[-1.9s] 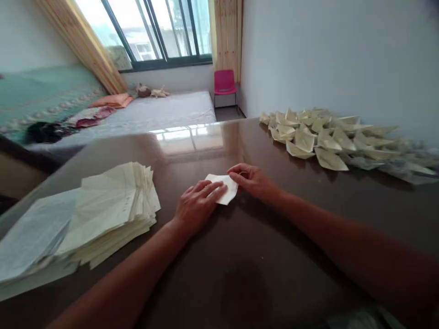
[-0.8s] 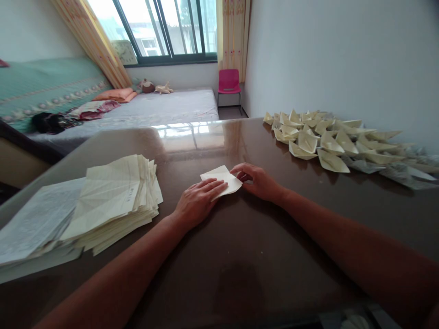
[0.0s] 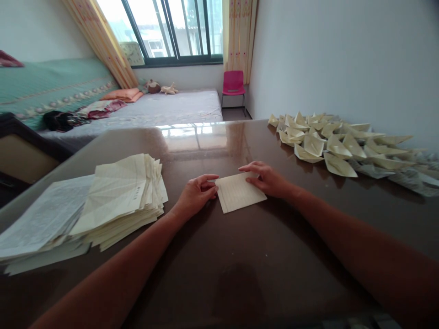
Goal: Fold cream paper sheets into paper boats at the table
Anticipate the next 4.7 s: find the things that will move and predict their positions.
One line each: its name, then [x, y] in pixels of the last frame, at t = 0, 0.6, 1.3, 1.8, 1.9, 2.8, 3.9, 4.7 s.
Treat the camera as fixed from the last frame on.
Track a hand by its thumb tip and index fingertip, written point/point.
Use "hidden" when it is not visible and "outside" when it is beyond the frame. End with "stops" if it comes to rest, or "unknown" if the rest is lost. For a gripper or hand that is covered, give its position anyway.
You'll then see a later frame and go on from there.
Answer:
folded cream paper sheet: [239, 192] [244, 195] [241, 195] [242, 197] [243, 196] [246, 190] [246, 190] [247, 184]
left hand: [223, 188]/[220, 179] [227, 194]/[226, 187] [223, 194]/[223, 184] [223, 194]/[223, 186] [224, 191]/[223, 186] [225, 185]/[231, 175] [259, 223]/[258, 202] [223, 197]/[227, 182]
right hand: [248, 179]/[239, 171] [245, 185]/[241, 175] [246, 184]/[245, 176] [247, 181]/[248, 181] [247, 181]/[248, 181] [241, 177]/[242, 179] [244, 175]/[245, 175] [250, 171]/[252, 174]

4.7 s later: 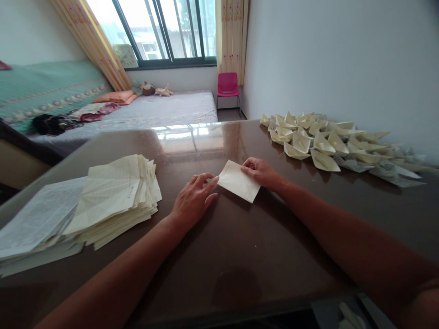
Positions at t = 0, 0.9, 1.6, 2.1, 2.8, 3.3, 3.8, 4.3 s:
folded cream paper sheet: [239, 181] [227, 187] [224, 180] stops
left hand: [215, 194]/[219, 180] [216, 196]/[221, 193] [208, 202]/[216, 195] [208, 202]/[216, 195] [219, 192]/[220, 184] [231, 213]/[228, 187] [226, 213]/[226, 188] [228, 217]/[226, 187]
right hand: [241, 168]/[244, 172] [238, 203]/[229, 198] [230, 175]/[238, 179] [229, 176]/[239, 180] [229, 176]/[237, 179] [229, 175]/[236, 179] [232, 174]/[231, 169] [225, 215]/[222, 186]

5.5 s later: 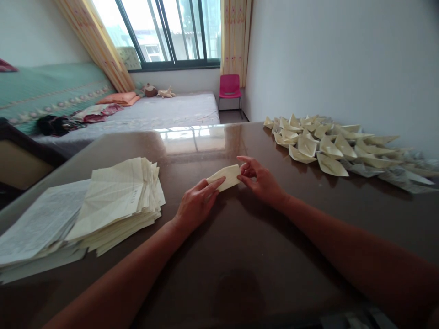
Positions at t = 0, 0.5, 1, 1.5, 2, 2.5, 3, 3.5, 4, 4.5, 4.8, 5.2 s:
folded cream paper sheet: [225, 179] [234, 186] [227, 189] [224, 188] stops
left hand: [217, 192]/[225, 178] [213, 187]/[215, 171] [220, 200]/[224, 198] [223, 205]/[227, 205] [213, 203]/[223, 203] [214, 205]/[224, 201] [213, 207]/[225, 202] [216, 206]/[228, 199] [219, 207]/[231, 198] [218, 207]/[231, 197] [221, 207]/[230, 198] [206, 195]/[217, 187]
right hand: [240, 177]/[238, 159] [237, 175]/[237, 165] [238, 181]/[236, 173] [239, 203]/[235, 203] [234, 190]/[239, 192] [234, 191]/[238, 192] [234, 190]/[239, 191] [235, 190]/[239, 191] [236, 191]/[234, 189] [254, 200]/[255, 204] [242, 203]/[239, 202] [241, 198]/[239, 199]

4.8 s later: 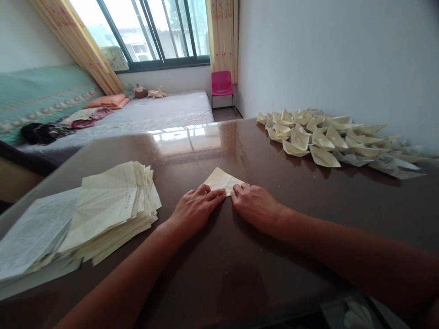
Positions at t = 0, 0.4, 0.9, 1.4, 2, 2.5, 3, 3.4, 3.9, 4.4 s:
folded cream paper sheet: [222, 183] [220, 184] [221, 184] [218, 184] [223, 193] stops
left hand: [217, 206]/[227, 196] [202, 195]/[213, 186] [210, 201]/[217, 187] [209, 208]/[218, 200] [223, 215]/[223, 215] [224, 202]/[219, 208] [223, 199]/[218, 203] stops
right hand: [238, 200]/[235, 200] [237, 195]/[235, 197] [240, 184]/[238, 184] [236, 187]/[233, 188] [232, 191]/[233, 190] [235, 199]/[231, 198] [236, 194]/[231, 198] [236, 195]/[232, 198] [236, 198]/[232, 198] [234, 205]/[231, 195]

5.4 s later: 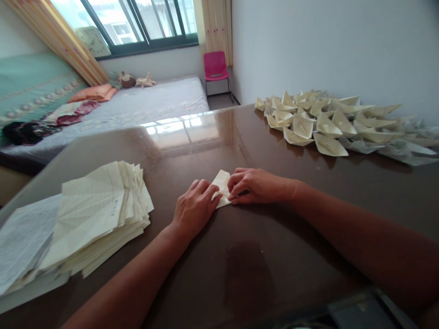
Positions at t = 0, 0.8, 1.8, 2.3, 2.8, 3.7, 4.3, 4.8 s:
folded cream paper sheet: [222, 190] [222, 189] [221, 198] [229, 202] stops
left hand: [220, 195]/[218, 195] [232, 221]/[230, 201] [214, 189]/[221, 176] [224, 223]/[225, 205] [229, 222]/[229, 205] [230, 218]/[234, 206] stops
right hand: [235, 204]/[232, 204] [243, 211]/[237, 209] [231, 190]/[228, 189] [238, 208]/[233, 200] [247, 213]/[237, 204] [243, 194]/[239, 194] [250, 214]/[236, 205] [241, 208]/[239, 204]

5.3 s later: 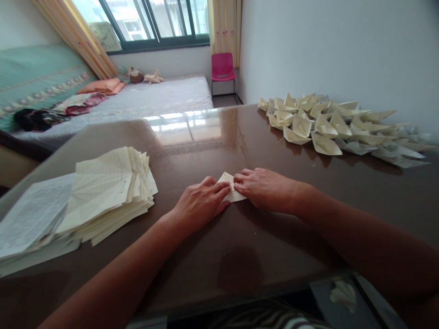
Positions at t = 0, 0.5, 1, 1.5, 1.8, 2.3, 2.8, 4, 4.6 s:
left hand: [229, 201]/[232, 191] [229, 197]/[231, 192] [223, 186]/[220, 192] [218, 183]/[209, 190] [218, 183]/[218, 179] [233, 202]/[235, 192] [231, 203]/[235, 192] [214, 200]/[221, 193] [217, 198]/[223, 191]
right hand: [242, 195]/[238, 193] [250, 186]/[247, 186] [237, 184]/[240, 187] [236, 184]/[241, 183] [235, 184]/[240, 183] [236, 183]/[240, 182] [233, 188]/[234, 190] [237, 189]/[247, 187] [232, 188]/[246, 187]

